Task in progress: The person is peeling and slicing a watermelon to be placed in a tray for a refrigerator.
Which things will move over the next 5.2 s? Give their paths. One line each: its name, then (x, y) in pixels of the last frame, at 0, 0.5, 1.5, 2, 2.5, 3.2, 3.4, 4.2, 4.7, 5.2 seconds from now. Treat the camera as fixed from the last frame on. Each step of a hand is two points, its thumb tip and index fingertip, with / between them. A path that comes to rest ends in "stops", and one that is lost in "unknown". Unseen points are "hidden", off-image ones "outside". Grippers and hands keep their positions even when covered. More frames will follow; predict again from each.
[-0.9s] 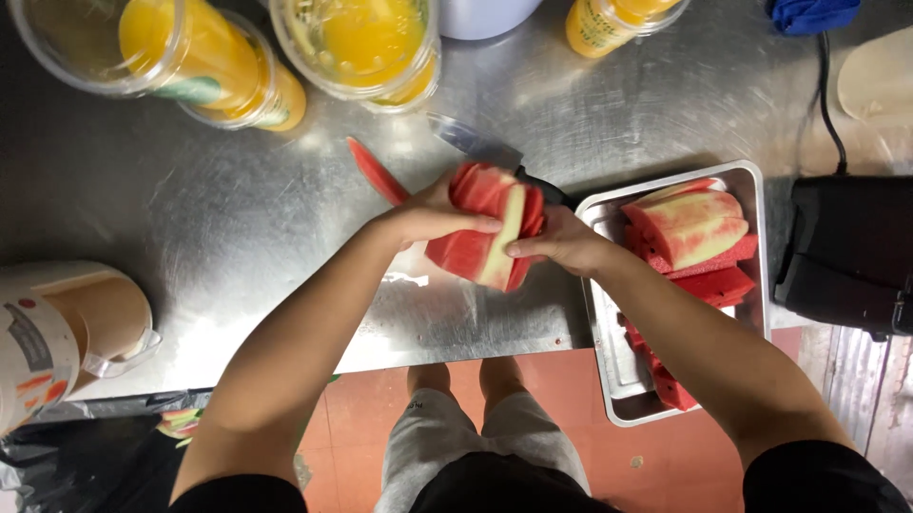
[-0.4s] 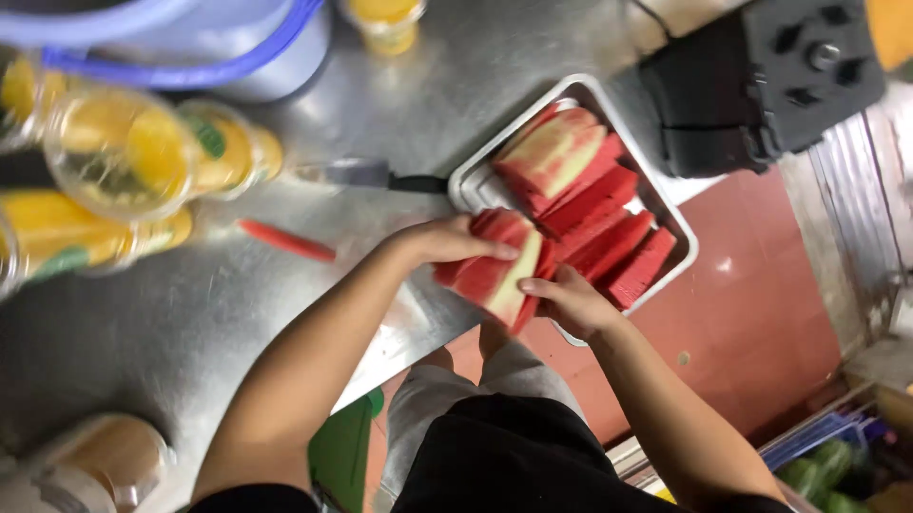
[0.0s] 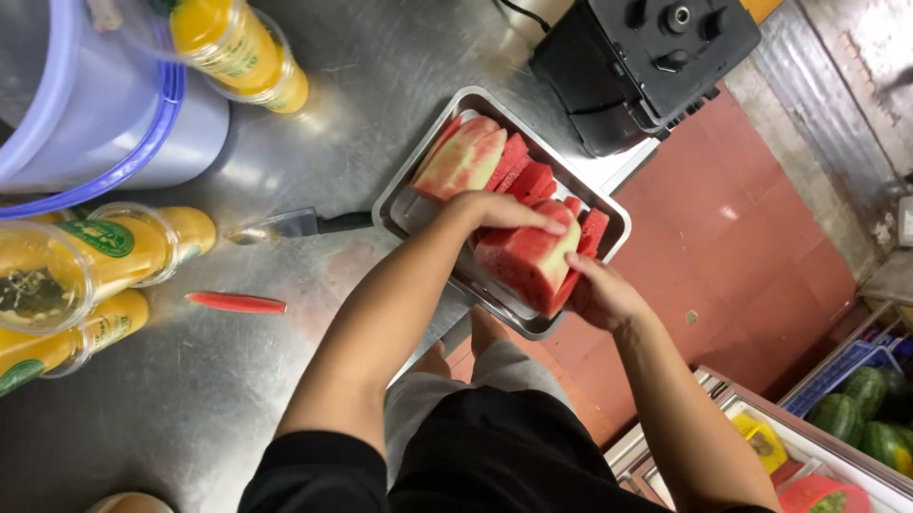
bunch of peeled watermelon slices: (531, 256) (532, 245) (545, 250) (538, 248) (516, 249) (516, 249) (516, 249) (512, 239) (533, 253) (585, 333)
thin red watermelon sliver: (237, 302) (237, 302) (237, 302) (237, 302) (237, 302) (211, 294) (278, 293) (441, 260) (463, 271) (499, 309)
rectangular steel tray: (502, 211) (502, 211) (502, 211) (502, 211) (502, 211) (502, 211) (502, 211) (476, 220) (507, 242) (551, 302)
left hand: (557, 236)/(524, 225) (537, 241)/(506, 196) (540, 253)/(534, 207) (506, 239)/(501, 206) (255, 307)/(233, 324) (229, 308)/(201, 303) (287, 293)/(260, 291) (435, 139)/(394, 123) (471, 157)/(438, 133) (580, 199)/(558, 181)
right hand: (571, 254)/(544, 252) (540, 252)/(562, 235) (557, 255)/(576, 222) (557, 249)/(575, 220) (462, 326)/(459, 312) (519, 353)/(519, 342) (563, 327)/(560, 326) (567, 269)/(542, 274) (585, 301)/(560, 303) (597, 402)/(577, 381)

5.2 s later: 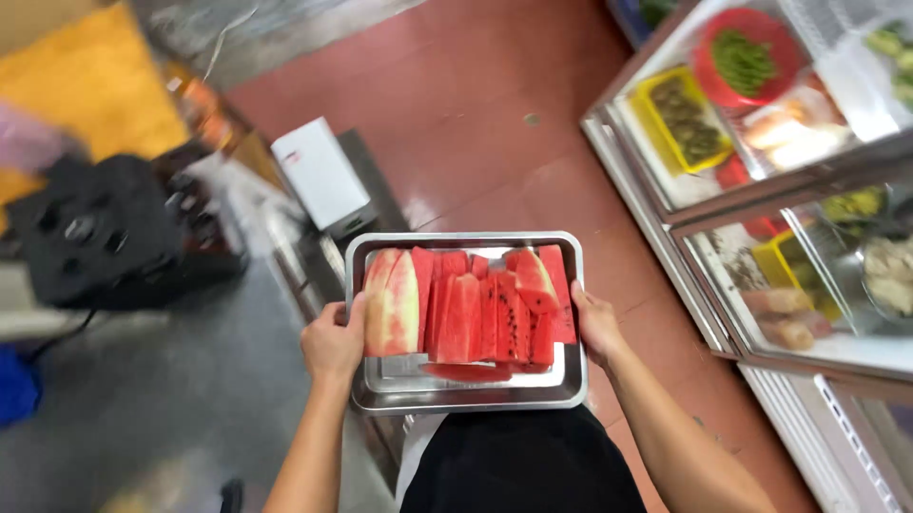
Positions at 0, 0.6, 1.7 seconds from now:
bunch of peeled watermelon slices: (492, 313) (679, 201) (655, 24)
thin red watermelon sliver: (465, 372) (574, 253) (571, 14)
rectangular steel tray: (465, 322) (594, 217) (604, 55)
left hand: (367, 291)/(350, 301) (546, 95)/(532, 97) outside
right hand: (577, 278)/(556, 287) (714, 258)/(682, 256) (647, 121)/(633, 114)

